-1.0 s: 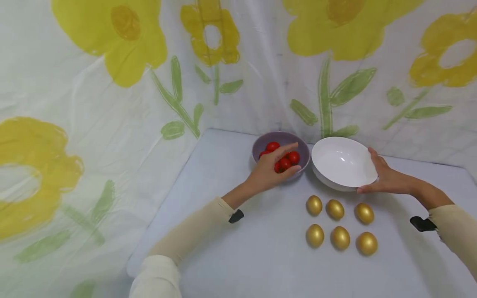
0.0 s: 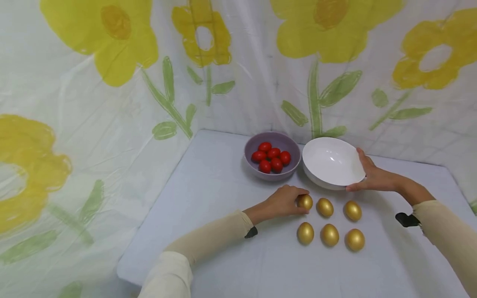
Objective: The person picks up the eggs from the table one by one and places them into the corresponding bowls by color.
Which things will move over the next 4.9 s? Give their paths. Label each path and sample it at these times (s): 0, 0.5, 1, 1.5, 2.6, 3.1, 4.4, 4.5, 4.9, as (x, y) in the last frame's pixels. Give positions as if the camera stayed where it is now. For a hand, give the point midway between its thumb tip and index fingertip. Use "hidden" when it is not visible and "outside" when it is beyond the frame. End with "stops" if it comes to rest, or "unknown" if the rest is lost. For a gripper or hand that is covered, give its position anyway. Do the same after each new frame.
golden egg: (304, 202) (320, 193) (326, 151) hidden hidden (337, 169) stops
left hand: (306, 204) (319, 196) (324, 154) (318, 154) (317, 159) (328, 156) (312, 232) stops

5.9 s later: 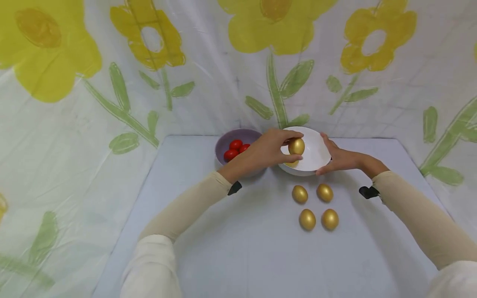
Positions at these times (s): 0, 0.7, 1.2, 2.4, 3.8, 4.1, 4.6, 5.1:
left hand: (299, 150) (285, 154) (287, 155) (295, 148) (310, 187) (300, 188) (299, 198) (303, 194)

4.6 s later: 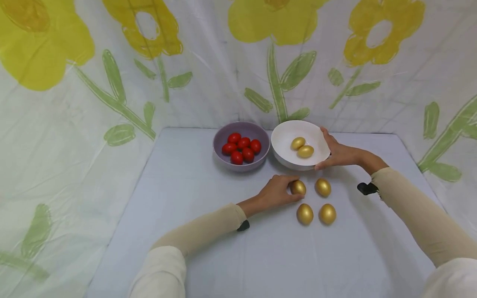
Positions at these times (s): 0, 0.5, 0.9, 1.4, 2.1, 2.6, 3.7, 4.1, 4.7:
golden egg: (298, 189) (300, 189) (305, 191) (307, 143) (287, 143) hidden (291, 141) stops
left hand: (298, 193) (302, 190) (308, 196) (309, 145) (284, 144) (286, 142) (299, 136) (311, 138) (312, 189)

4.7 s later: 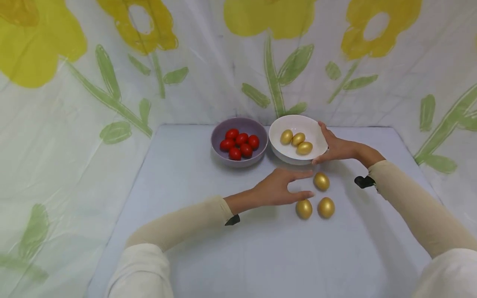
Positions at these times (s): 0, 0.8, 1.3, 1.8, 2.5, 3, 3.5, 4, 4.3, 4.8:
golden egg: (304, 209) (304, 210) (305, 208) (299, 156) hidden hidden hidden hidden hidden (285, 146)
left hand: (310, 183) (306, 210) (307, 207) (301, 158) (280, 142) (282, 139) (283, 140) (288, 141) (305, 128) (341, 171)

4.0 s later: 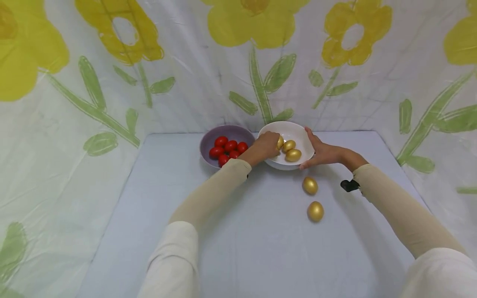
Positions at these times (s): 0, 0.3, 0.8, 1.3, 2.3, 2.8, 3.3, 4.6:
golden egg: (315, 211) (315, 211) (315, 211) (315, 211) (317, 207) (313, 169) (278, 132) (270, 148)
left hand: (276, 147) (291, 133) (326, 174) (323, 207) (319, 209) (316, 170) (279, 135) (270, 145)

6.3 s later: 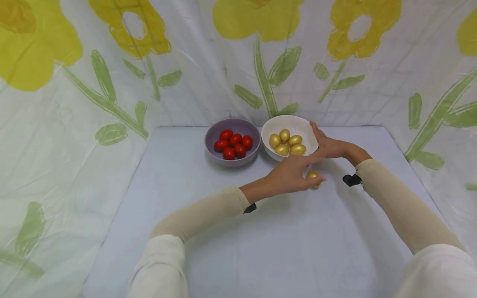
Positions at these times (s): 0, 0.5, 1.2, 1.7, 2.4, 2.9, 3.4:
golden egg: (313, 180) (313, 180) (314, 180) (318, 182) (304, 147) hidden hidden
left hand: (322, 169) (309, 182) (313, 183) (316, 184) (305, 151) (286, 144) (289, 142)

